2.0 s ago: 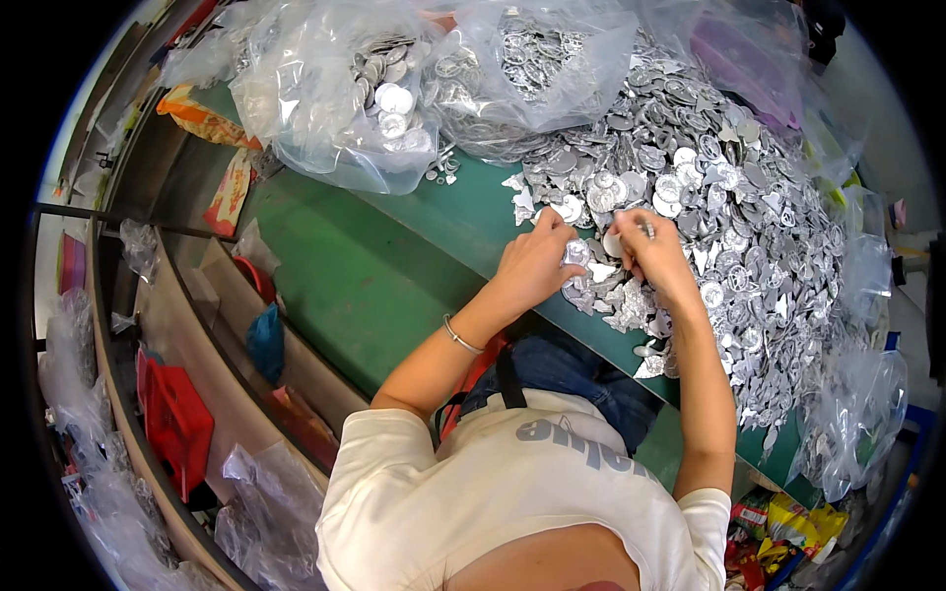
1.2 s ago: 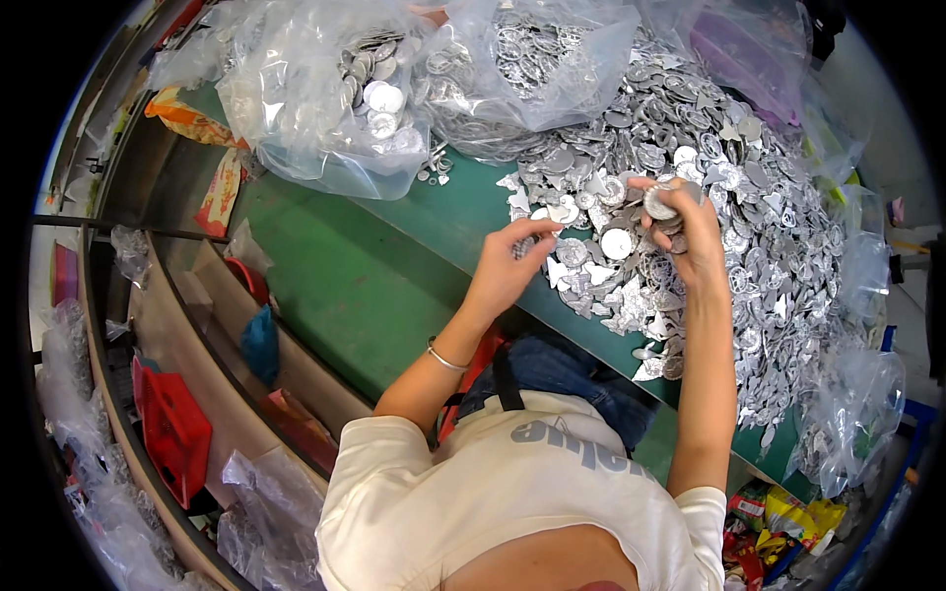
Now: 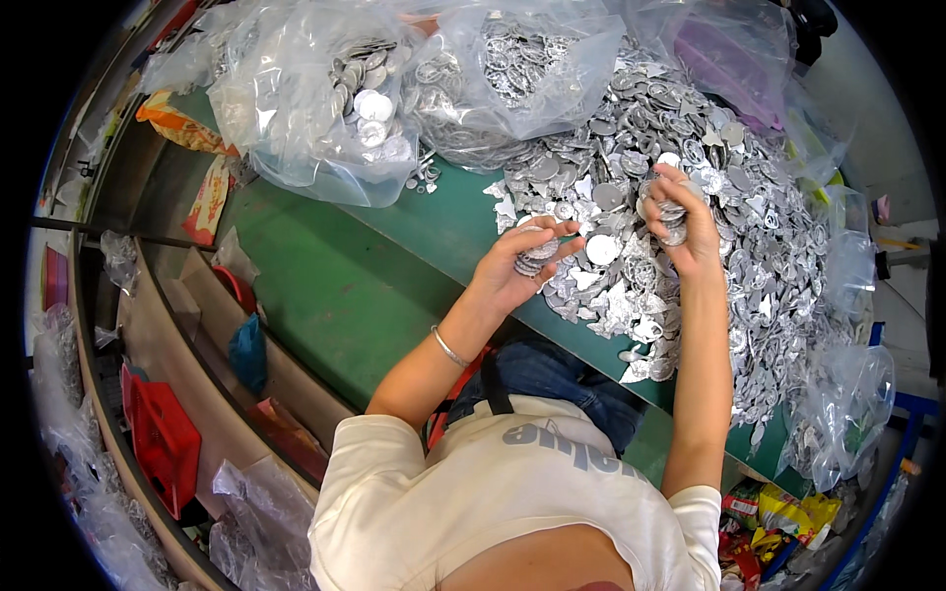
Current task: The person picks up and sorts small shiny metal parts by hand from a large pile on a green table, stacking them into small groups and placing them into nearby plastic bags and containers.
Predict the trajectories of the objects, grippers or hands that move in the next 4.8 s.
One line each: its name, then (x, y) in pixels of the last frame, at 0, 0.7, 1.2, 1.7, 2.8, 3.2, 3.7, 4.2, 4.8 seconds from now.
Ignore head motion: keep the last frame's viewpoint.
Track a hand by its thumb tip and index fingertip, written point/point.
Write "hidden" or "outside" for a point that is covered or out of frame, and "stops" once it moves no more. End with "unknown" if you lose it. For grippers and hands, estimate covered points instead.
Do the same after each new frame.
stack of silver metal discs: (534, 257) (560, 270) (582, 258) hidden (589, 267) (635, 267) (640, 253) (589, 222) (547, 233)
handful of silver metal discs: (670, 216) (638, 262) (652, 269) hidden (678, 247) hidden hidden hidden hidden
left hand: (546, 223)/(555, 217) (573, 232)/(590, 242) (612, 248)/(612, 249) (541, 189)/(538, 170) (595, 234)/(602, 227) (609, 241)/(625, 230) (620, 216)/(649, 219) (571, 178)/(588, 177) (529, 192)/(546, 186)
right hand: (655, 185)/(646, 170) (623, 258)/(613, 248) (645, 237)/(636, 228) (641, 198)/(665, 185) (711, 212)/(685, 203) (662, 247)/(657, 234) (620, 256)/(640, 227) (639, 241)/(659, 209) (624, 327)/(637, 309)

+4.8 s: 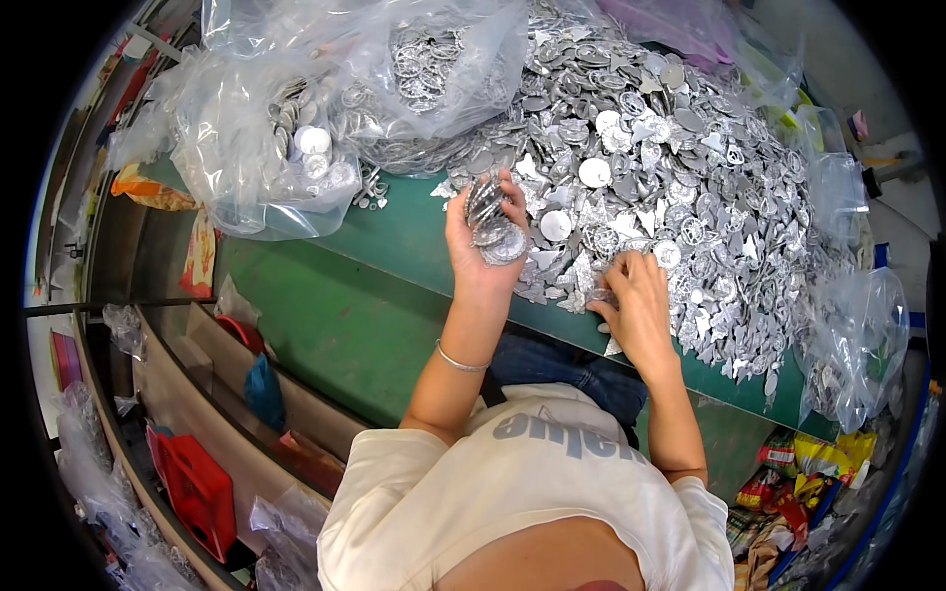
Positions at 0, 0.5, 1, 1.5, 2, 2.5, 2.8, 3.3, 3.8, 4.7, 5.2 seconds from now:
stack of silver metal discs: (494, 222) (490, 268) (500, 267) (548, 269) (494, 265) (271, 104) (293, 100) (282, 109) hidden hidden hidden
left hand: (469, 186)/(484, 176) (475, 231)/(489, 221) (483, 229)/(498, 221) (532, 239)/(548, 216) (474, 228)/(490, 213) (232, 104)/(242, 96) (270, 73)/(271, 69) (403, 160)/(393, 134) (507, 187)/(507, 159) (534, 177)/(545, 178) (575, 147)/(567, 127)
right hand: (599, 299)/(608, 278) (554, 232)/(567, 212) (607, 219)/(600, 209) (569, 246)/(569, 204) (519, 274)/(539, 210) (507, 287)/(523, 231) (566, 255)/(584, 209) (614, 203)/(618, 177) (636, 194)/(629, 191) (664, 132)/(659, 129) (614, 135)/(622, 122)

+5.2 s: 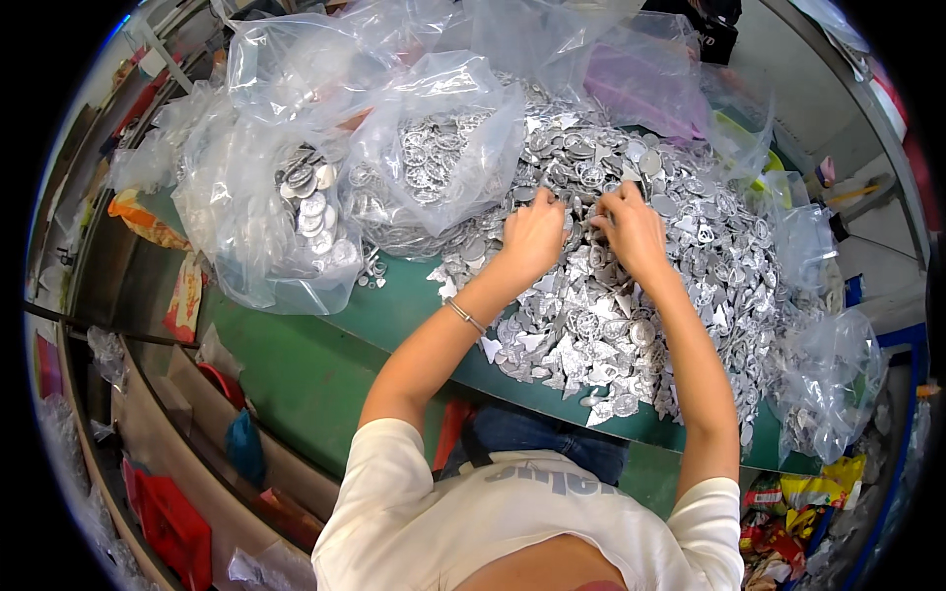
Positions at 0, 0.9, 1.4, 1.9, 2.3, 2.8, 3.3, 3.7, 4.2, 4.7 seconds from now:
stack of silver metal discs: hidden (548, 216) (582, 284) (596, 307) (597, 300) (592, 296) (593, 306) stops
left hand: (562, 233)/(554, 214) (546, 194)/(554, 207) (595, 245)/(626, 270) (599, 255)/(629, 274) (609, 276)/(624, 268) (596, 258)/(619, 269) (607, 282)/(618, 281) (609, 278)/(627, 280) (608, 292)/(630, 283) (605, 280)/(634, 278)
right hand: (597, 222)/(605, 210) (662, 211)/(669, 204) (646, 228)/(634, 241) (595, 267)/(600, 252) (637, 223)/(651, 212) (634, 247)/(644, 239) (646, 236)/(661, 235) (648, 274)/(668, 276) (663, 233)/(670, 221) (659, 263)/(667, 256)

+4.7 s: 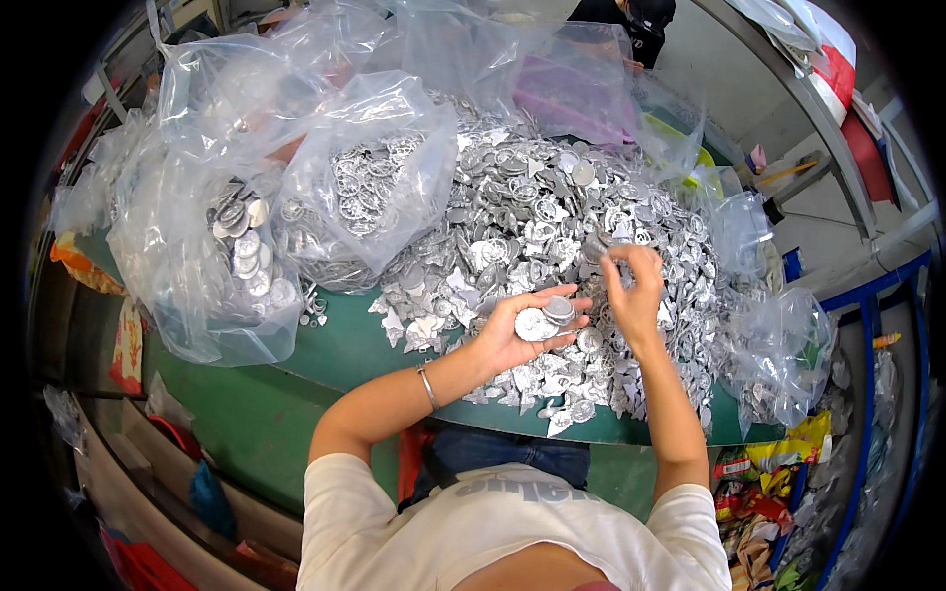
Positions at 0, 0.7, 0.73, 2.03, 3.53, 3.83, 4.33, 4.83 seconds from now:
few silver metal discs: hidden hidden hidden hidden hidden hidden (643, 275) (580, 231)
left hand: (547, 293)/(575, 287) (553, 300)/(569, 287) (554, 300)/(569, 288) (555, 310)/(571, 292) stops
right hand: (599, 270)/(606, 263) (617, 248)/(612, 236) (618, 247)/(615, 237) (613, 252)/(622, 242) (614, 272)/(622, 265) (597, 274)/(613, 276) (647, 253)/(643, 250) (562, 229)/(581, 230)

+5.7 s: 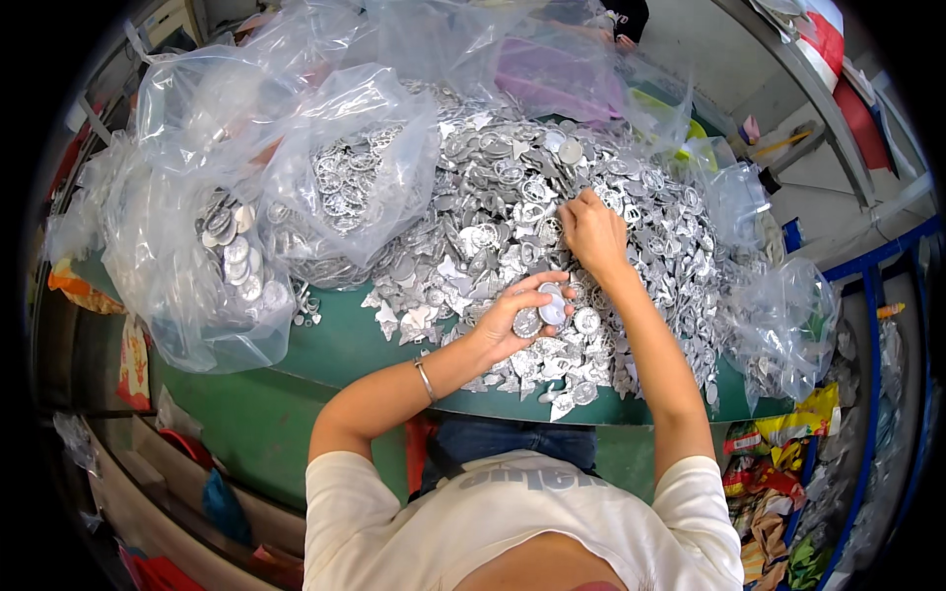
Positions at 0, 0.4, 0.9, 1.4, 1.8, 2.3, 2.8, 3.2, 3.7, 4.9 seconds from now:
stack of silver metal discs: (538, 313) (534, 316) hidden hidden hidden (676, 330) (662, 324) (675, 334) (684, 335) (653, 357)
few silver metal discs: (599, 242) (614, 257) hidden hidden hidden hidden hidden hidden hidden hidden
left hand: (547, 297)/(563, 276) (546, 298)/(563, 282) (554, 282)/(560, 272) (651, 310)/(644, 294) (674, 320)/(666, 301) (659, 304)/(651, 289) (664, 306)/(656, 291) (691, 317)/(680, 297) (682, 310)/(676, 295) (641, 348)/(645, 314)
right hand: (564, 207)/(572, 210) (616, 238)/(605, 216) (567, 287)/(571, 286) (659, 323)/(710, 307) (658, 329)/(715, 314) (706, 342)/(715, 329) (684, 332)/(688, 315) (699, 333)/(693, 316) (706, 350)/(703, 332) (673, 354)/(682, 332)

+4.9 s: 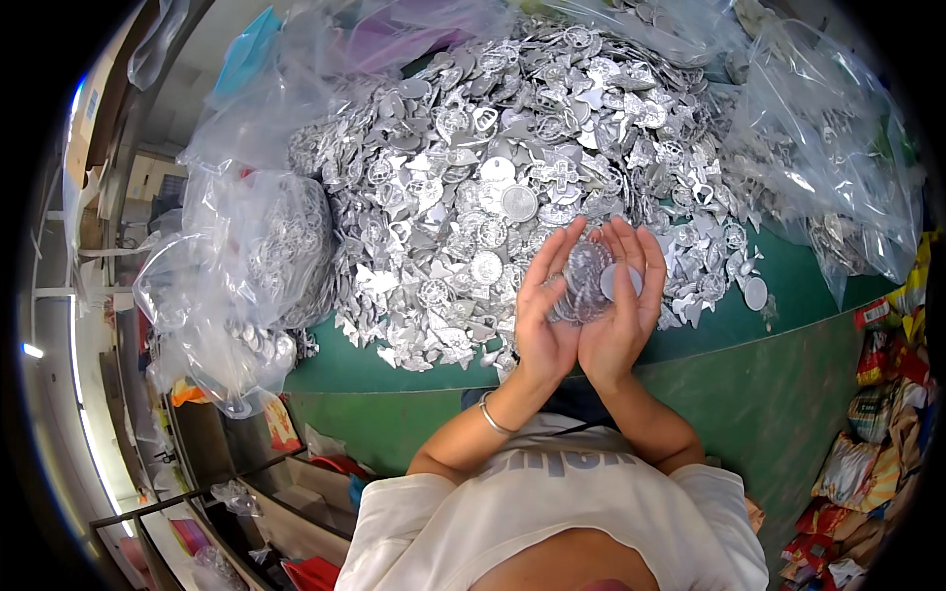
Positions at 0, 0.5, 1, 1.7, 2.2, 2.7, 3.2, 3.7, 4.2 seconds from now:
stack of silver metal discs: (590, 282) (581, 281) (587, 281) (615, 270) (662, 276) (619, 300) (584, 291) (562, 298) (563, 289)
plain rimmed metal disc: hidden hidden (582, 266) (604, 240) (633, 197) stops
left hand: (559, 279)/(562, 226) (564, 285)/(551, 233) (558, 270)/(557, 240) (586, 253)/(575, 221) (616, 218)/(609, 185) (582, 272)/(614, 238) (533, 268)/(574, 232) (531, 272)/(563, 232) (543, 262)/(567, 236)
right hand: (621, 269)/(637, 227) (591, 270)/(615, 228) (641, 261)/(626, 233) (677, 256)/(654, 231) (694, 271)/(678, 245) (661, 292)/(645, 245) (599, 299)/(615, 242) (579, 295)/(567, 260) (568, 263)/(556, 232)

